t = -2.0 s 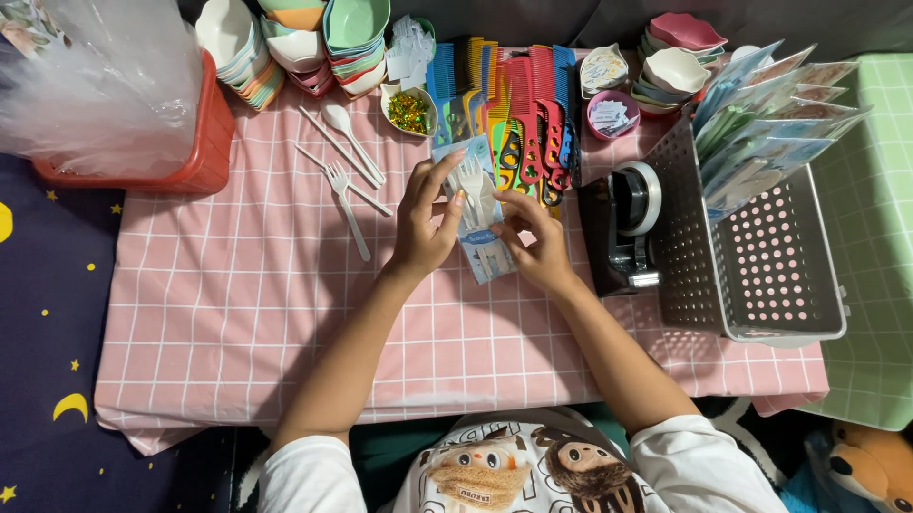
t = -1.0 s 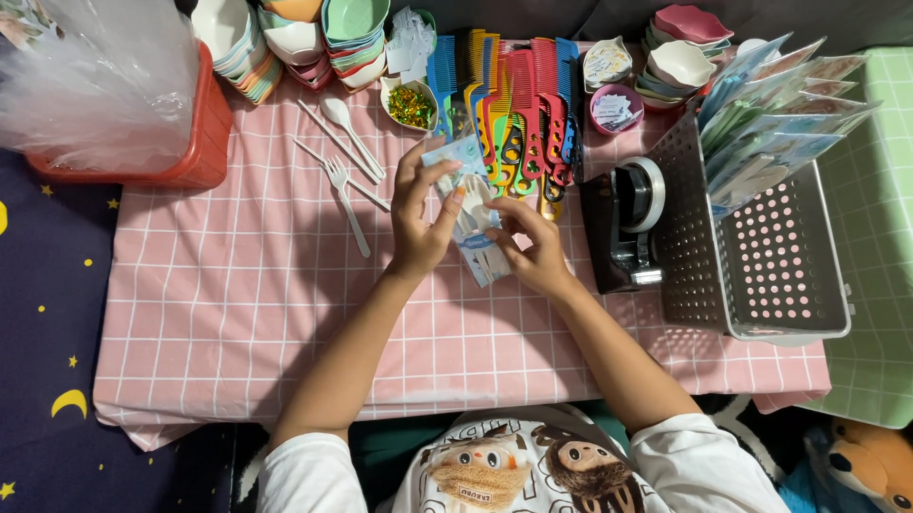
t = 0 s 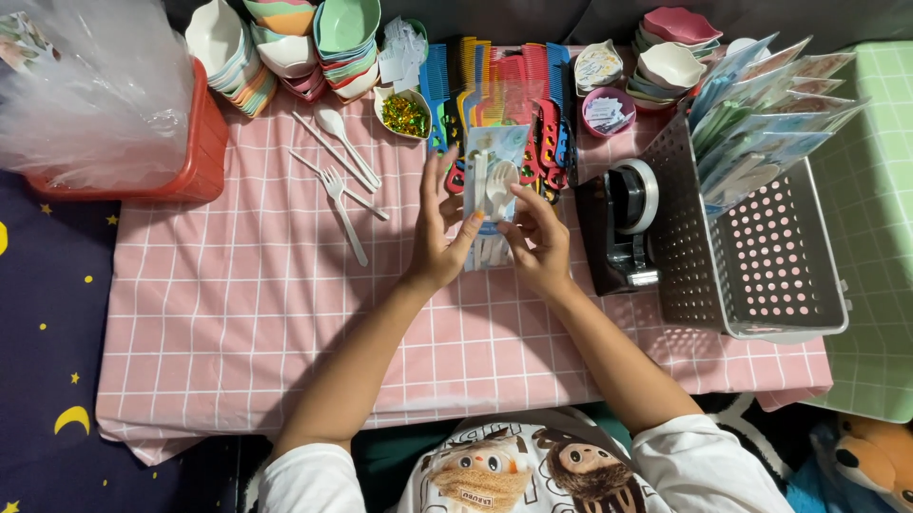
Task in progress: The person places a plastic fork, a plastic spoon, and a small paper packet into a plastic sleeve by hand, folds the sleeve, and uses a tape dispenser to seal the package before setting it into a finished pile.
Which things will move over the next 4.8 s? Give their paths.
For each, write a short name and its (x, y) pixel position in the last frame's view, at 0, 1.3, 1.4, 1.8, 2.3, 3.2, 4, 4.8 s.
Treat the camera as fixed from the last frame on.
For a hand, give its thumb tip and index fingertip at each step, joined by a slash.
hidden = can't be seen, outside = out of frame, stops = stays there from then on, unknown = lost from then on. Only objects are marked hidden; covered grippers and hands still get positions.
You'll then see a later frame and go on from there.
blue cutlery packet in clear sleeve: (492, 197) (488, 191) (491, 191) (493, 195) (492, 192) (501, 212) stops
left hand: (481, 213)/(438, 158) (479, 210)/(469, 165) (481, 204)/(471, 158) (485, 214)/(478, 170) (479, 210)/(475, 169) (495, 222)/(496, 219) (501, 224)/(496, 218) (492, 217)/(490, 217)
right hand: (504, 220)/(514, 184) (495, 188)/(500, 153) (498, 190)/(506, 149) (501, 192)/(510, 155) (505, 187)/(500, 164) (545, 171)/(536, 145) (566, 178)/(540, 153) (564, 174)/(559, 137)

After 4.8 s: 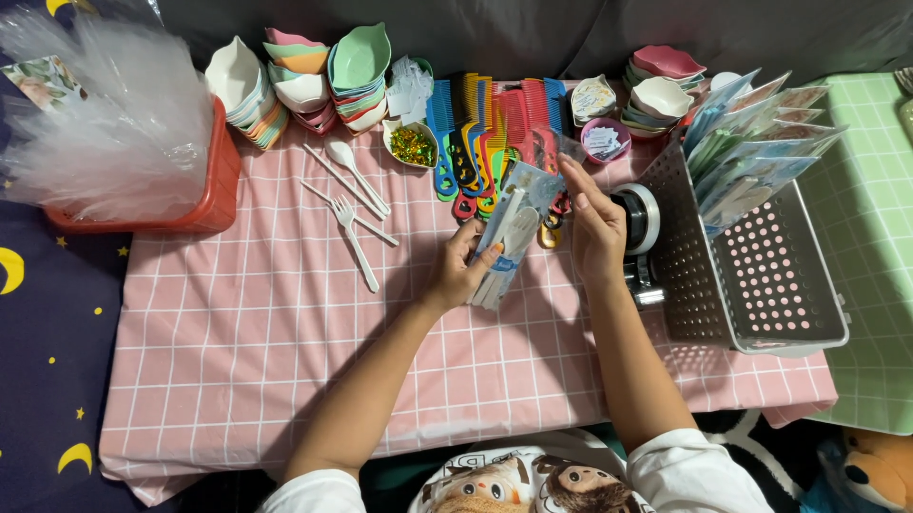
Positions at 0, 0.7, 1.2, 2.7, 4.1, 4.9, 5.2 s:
blue cutlery packet in clear sleeve: (512, 235) (529, 233) (542, 239) (528, 239) (516, 269) (500, 267) (499, 263)
left hand: (505, 241)/(502, 241) (453, 200)/(457, 193) (523, 183)/(536, 167) (528, 196)/(536, 178) (519, 211)/(523, 200) (482, 202)/(482, 211) (490, 206)/(491, 204)
right hand: (574, 198)/(568, 164) (551, 207)/(570, 159) (555, 210)/(570, 162) (553, 224)/(578, 192) (521, 206)/(532, 202) (481, 242)/(488, 216) (498, 254)/(498, 233)

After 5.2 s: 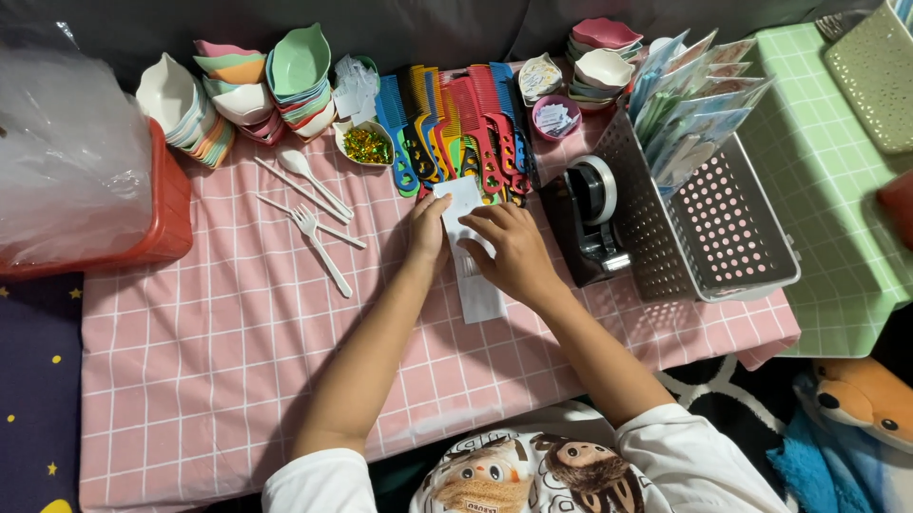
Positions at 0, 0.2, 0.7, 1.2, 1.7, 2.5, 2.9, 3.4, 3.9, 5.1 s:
left hand: (453, 198)/(455, 196) (450, 197)/(449, 196) (450, 198)/(434, 192) (449, 199)/(437, 191) (449, 198)/(436, 191) (453, 198)/(455, 196) (457, 196)/(461, 191) (459, 211)/(463, 195) (459, 212)/(464, 196) (460, 213)/(463, 203)
right hand: (466, 243)/(463, 223) (537, 273)/(533, 264) (840, 226)/(808, 241) (791, 233)/(795, 234) (807, 204)/(800, 211) (459, 207)/(466, 209) (463, 204)/(470, 205) (470, 205)/(470, 206) (473, 210)/(470, 209) (467, 216)/(473, 201)

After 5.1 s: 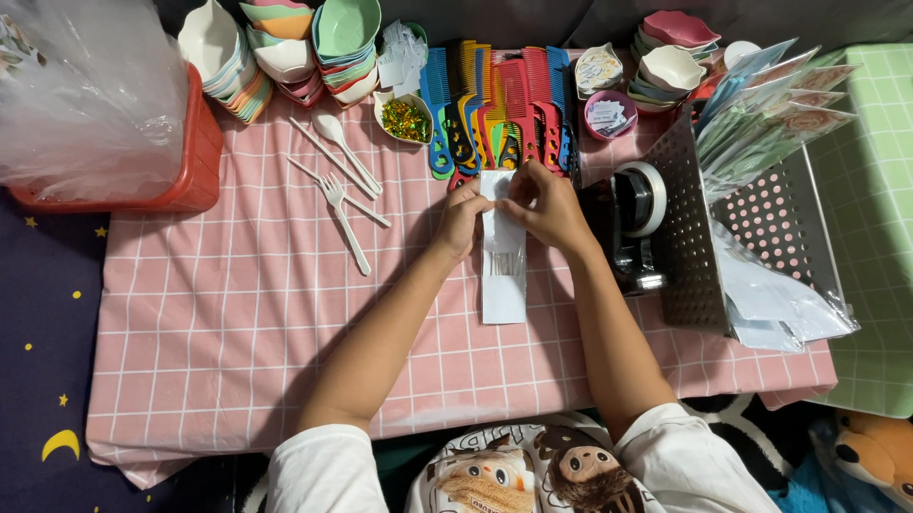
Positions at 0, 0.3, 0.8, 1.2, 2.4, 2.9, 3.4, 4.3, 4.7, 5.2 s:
blue cutlery packet in clear sleeve: (502, 248) (502, 250) (497, 247) (500, 248) (504, 248) (505, 255) (502, 247) (495, 228) (503, 236) (849, 201)
bunch of blue cutlery packets: (778, 296) (778, 296) (778, 296) (757, 299) (748, 168) stops
left hand: (495, 204)/(499, 193) (492, 208)/(501, 191) (485, 209)/(493, 165) (491, 209)/(497, 163) (494, 212)/(499, 163) (494, 204)/(492, 158) (485, 199)/(483, 150) (463, 158)/(470, 162) (423, 160)/(451, 159) (477, 198)/(484, 184)
right hand: (501, 208)/(511, 193) (504, 195)/(513, 179) (698, 378)/(721, 344) (786, 350)/(777, 307) unknown

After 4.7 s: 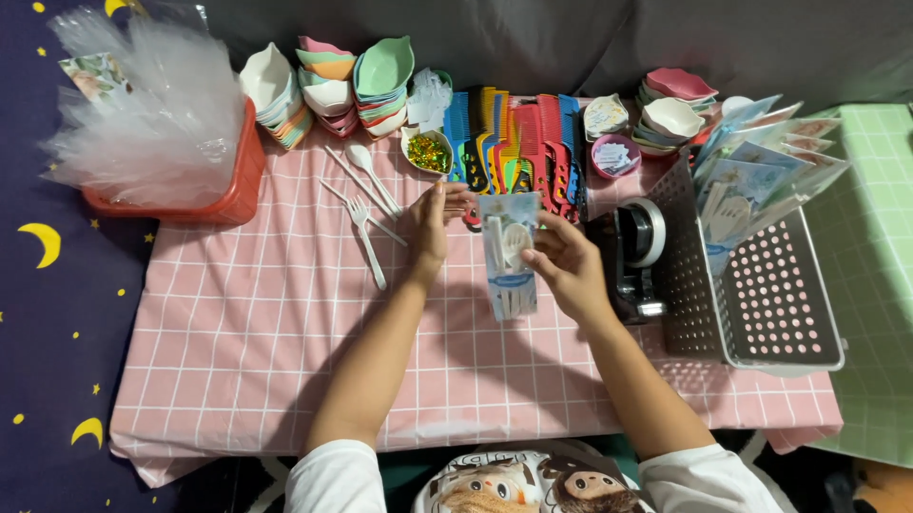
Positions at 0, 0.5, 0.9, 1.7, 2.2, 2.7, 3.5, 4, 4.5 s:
blue cutlery packet in clear sleeve: (509, 255) (841, 237) (777, 228) (764, 231) stops
floral paper card: (96, 78) (96, 78) (96, 78) (96, 78) (96, 78) (77, 65) (42, 40) (264, 61) (481, 197)
left hand: (439, 183)/(464, 185) (487, 221)/(494, 209) (488, 220)/(494, 210) (472, 215)/(472, 190) (403, 190)/(397, 157) (107, 62)/(107, 19) (13, 14)/outside (145, 62)/(101, 27) (439, 239)/(429, 223)
right hand: (516, 255)/(529, 211) (881, 245)/(887, 241) (779, 233)/(808, 229) (482, 241)/(477, 202) (464, 261)/(459, 229) (467, 259)/(460, 229) (463, 260)/(455, 229) (462, 258)/(456, 227) (494, 226)/(483, 231)

